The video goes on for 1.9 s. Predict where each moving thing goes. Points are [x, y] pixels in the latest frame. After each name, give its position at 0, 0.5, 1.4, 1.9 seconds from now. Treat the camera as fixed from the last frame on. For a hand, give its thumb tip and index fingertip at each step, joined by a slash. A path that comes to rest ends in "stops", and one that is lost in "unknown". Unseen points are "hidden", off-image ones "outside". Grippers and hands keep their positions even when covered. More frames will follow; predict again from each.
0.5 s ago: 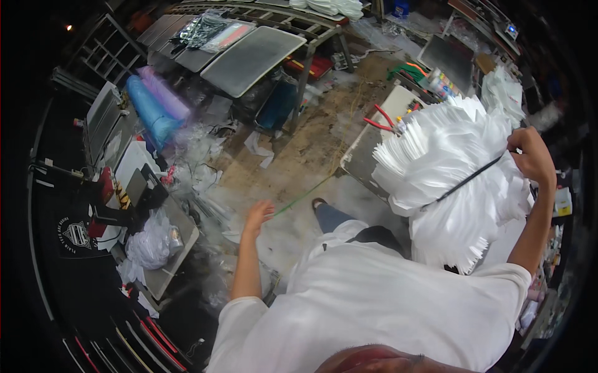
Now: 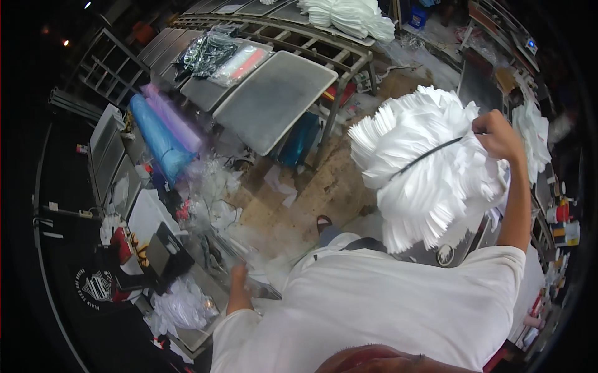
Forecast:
tied bundle of white fabric: [425, 166] [374, 72] [324, 29] [327, 26]
left hand: [248, 260]/[247, 261] [260, 230]/[263, 233] [231, 159]/[232, 161] [308, 89]/[309, 90]
right hand: [478, 137]/[481, 134] [399, 39]/[403, 43] [324, 17]/[328, 14] [395, 76]/[397, 79]

